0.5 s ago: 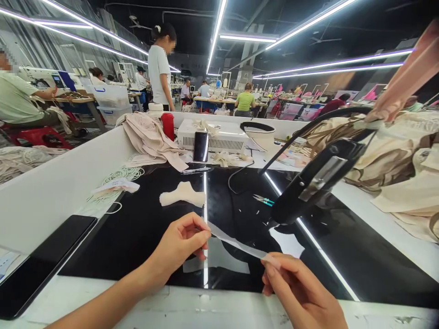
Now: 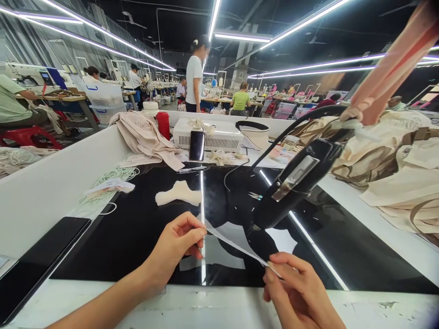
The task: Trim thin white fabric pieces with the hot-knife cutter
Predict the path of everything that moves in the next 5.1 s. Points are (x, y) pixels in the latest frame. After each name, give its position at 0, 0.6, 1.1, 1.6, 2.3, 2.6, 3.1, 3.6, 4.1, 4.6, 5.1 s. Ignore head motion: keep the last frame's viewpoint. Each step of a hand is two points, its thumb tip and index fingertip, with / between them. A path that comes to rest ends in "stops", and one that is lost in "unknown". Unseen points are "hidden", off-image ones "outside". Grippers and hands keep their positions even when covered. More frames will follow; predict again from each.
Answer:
thin translucent white fabric piece: (237, 246) (236, 248) (240, 249) (238, 249) (241, 250) (240, 259) (241, 279) (245, 270) (218, 260) (219, 258) (219, 251)
left hand: (209, 228)/(200, 236) (209, 236)/(201, 240) (215, 237)/(209, 241) (214, 228)/(208, 235) (211, 231)/(205, 235) (219, 239)/(213, 245) (237, 278)/(238, 280) (250, 276)/(238, 284) (230, 269)/(218, 278) (224, 257)/(219, 266) (215, 247)/(214, 245)

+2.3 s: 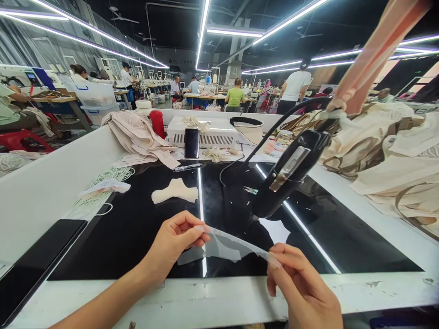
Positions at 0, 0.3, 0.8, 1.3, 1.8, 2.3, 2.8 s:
thin translucent white fabric piece: (237, 242) (237, 251) (237, 269) (241, 261) (216, 253) (216, 252) (217, 245)
left hand: (208, 226)/(202, 230) (215, 233)/(210, 239) (233, 269)/(235, 271) (245, 266)/(234, 274) (226, 261)/(216, 270) (220, 250)/(216, 259) (212, 241)/(211, 239)
right hand: (271, 257)/(270, 264) (266, 267)/(266, 273) (239, 277)/(235, 258) (254, 264)/(248, 267) (234, 264)/(225, 253) (232, 243)/(227, 244) (228, 244)/(224, 247)

